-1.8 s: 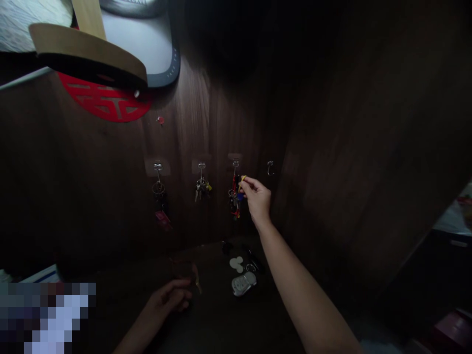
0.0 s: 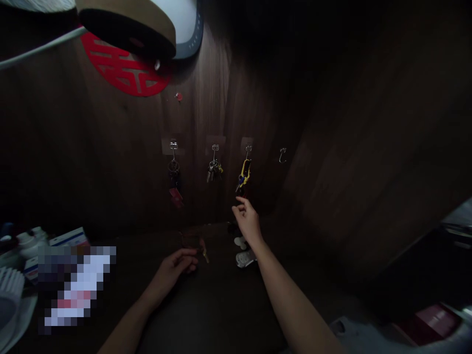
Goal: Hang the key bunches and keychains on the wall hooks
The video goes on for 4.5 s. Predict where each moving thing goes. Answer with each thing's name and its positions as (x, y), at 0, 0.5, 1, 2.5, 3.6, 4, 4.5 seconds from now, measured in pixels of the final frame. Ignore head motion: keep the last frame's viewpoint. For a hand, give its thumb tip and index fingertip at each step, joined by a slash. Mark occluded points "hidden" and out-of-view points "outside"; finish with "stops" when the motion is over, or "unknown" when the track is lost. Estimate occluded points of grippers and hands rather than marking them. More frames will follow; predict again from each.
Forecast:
key with orange-brown strap: (201, 245) (201, 245) (190, 249) (193, 254) (198, 254) (205, 247) (209, 240)
left hand: (193, 255)/(196, 253) (178, 247)/(179, 244) (178, 249)/(181, 247) (191, 253)/(194, 263) (197, 258)/(194, 267) (198, 261)/(195, 271) (193, 256)/(197, 252)
right hand: (235, 207)/(235, 199) (205, 242)/(201, 235) (199, 254)/(197, 254) (194, 244)/(197, 249) (204, 237)/(204, 239) (217, 229)/(217, 230) (227, 224)/(226, 222)

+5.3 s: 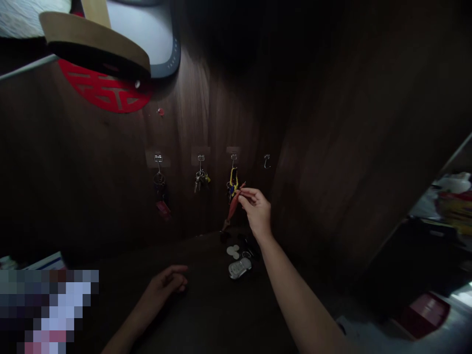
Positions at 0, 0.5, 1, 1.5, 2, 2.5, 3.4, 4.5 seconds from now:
key with orange-brown strap: (234, 206) (238, 185) (234, 184) stops
small black key bunch: (225, 239) (225, 239) (225, 239) (225, 239) (225, 239) (225, 239) (225, 239) (212, 242)
silver car fob with mouse-shaped charm: (239, 265) (239, 265) (239, 265) (239, 265) (239, 265) (239, 265) (241, 264) (234, 296)
left hand: (185, 274)/(189, 270) (187, 273)/(189, 270) (187, 271)/(190, 270) (186, 273)/(189, 270) (185, 274)/(188, 270) (185, 275)/(188, 271) (194, 274)/(194, 271) (214, 250)/(215, 249)
right hand: (239, 196)/(242, 191) (239, 169)/(239, 165) (233, 170)/(231, 166) (232, 180)/(236, 172) (233, 197)/(233, 191) (236, 219)/(232, 215) (242, 244)/(237, 238) (231, 272)/(224, 274)

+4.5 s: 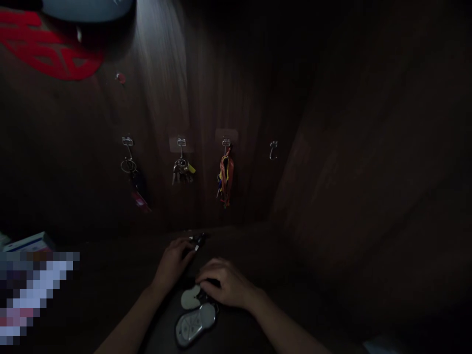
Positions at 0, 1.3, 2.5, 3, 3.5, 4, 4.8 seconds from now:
small black key bunch: (197, 241) (206, 255) (200, 256) (198, 264) (201, 264) (227, 242) (268, 200)
left hand: (193, 252)/(196, 250) (198, 246)/(200, 250) (195, 243)/(197, 249) (201, 251)/(203, 255) (202, 252)/(206, 260) (201, 251)/(205, 253) (207, 259)/(208, 260)
right hand: (202, 285)/(193, 285) (206, 258)/(206, 258) (210, 247)/(205, 262) (207, 265)/(200, 252) (209, 257)/(208, 256) (228, 236)/(225, 239) (277, 187)/(274, 190)

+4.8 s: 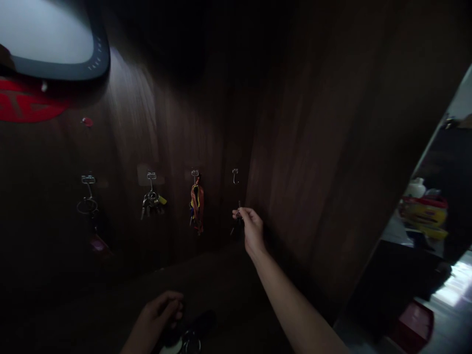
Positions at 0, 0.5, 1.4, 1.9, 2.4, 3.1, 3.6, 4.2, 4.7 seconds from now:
small black key bunch: (237, 220) (238, 199) (233, 200) stops
dark key bunch with blue fob: (202, 323) (202, 323) (202, 323) (202, 323) (202, 323) (170, 305) (166, 301) (164, 295) (162, 290)
left hand: (183, 297)/(184, 300) (183, 297)/(184, 300) (181, 299)/(184, 300) (179, 301)/(183, 300) (175, 299)/(179, 298) (171, 297)/(177, 296) (185, 313)/(182, 278) (180, 296)/(182, 282) (168, 281)/(173, 294)
right hand: (241, 208)/(239, 211) (239, 188)/(240, 190) (229, 216)/(234, 212) (213, 256)/(212, 255) (192, 305)/(189, 302) (186, 295)/(186, 300) (185, 281)/(188, 287) (187, 276)/(189, 284) (182, 290)/(181, 286)

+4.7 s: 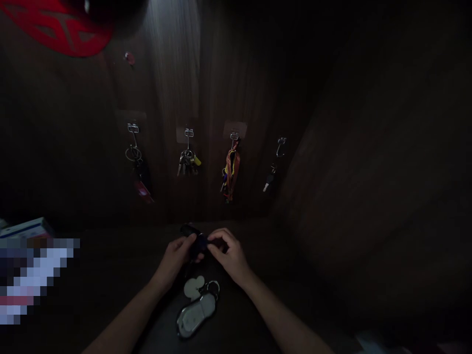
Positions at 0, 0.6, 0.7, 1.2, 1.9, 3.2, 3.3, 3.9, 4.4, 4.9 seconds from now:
dark key bunch with blue fob: (199, 242) (200, 248) (201, 249) (204, 252) (207, 249) (272, 192) (274, 185) (276, 166) stops
left hand: (199, 235)/(201, 246) (199, 235)/(201, 247) (201, 238)/(203, 247) (204, 242)/(203, 251) (202, 241)/(206, 238) (205, 251)/(206, 250) stops
right hand: (210, 245)/(209, 242) (211, 244)/(209, 244) (211, 243)/(209, 244) (212, 248)/(202, 239) (216, 240)/(215, 245) (279, 185)/(275, 188) (283, 177)/(280, 180) (287, 153)/(285, 157) (283, 168)/(280, 171) (263, 200)/(261, 203)

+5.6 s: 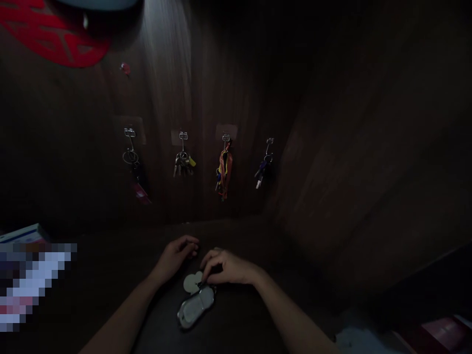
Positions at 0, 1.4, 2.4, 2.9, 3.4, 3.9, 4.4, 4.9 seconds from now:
silver car fob with mouse-shaped charm: (195, 303) (204, 277) (207, 254) (211, 243) (211, 242) (218, 237) (244, 211) (268, 182)
left hand: (197, 243)/(199, 243) (198, 254)/(205, 249) (203, 235)/(202, 248) (205, 237)/(209, 243) (205, 236)/(208, 241) (199, 236)/(201, 239) (206, 250)/(209, 251) (206, 251)/(209, 250)
right hand: (207, 284)/(203, 282) (210, 246)/(208, 243) (211, 235)/(208, 241) (215, 231)/(211, 238) (214, 231)/(209, 237) (222, 224)/(220, 229) (248, 203)/(246, 206) (275, 168)/(271, 171)

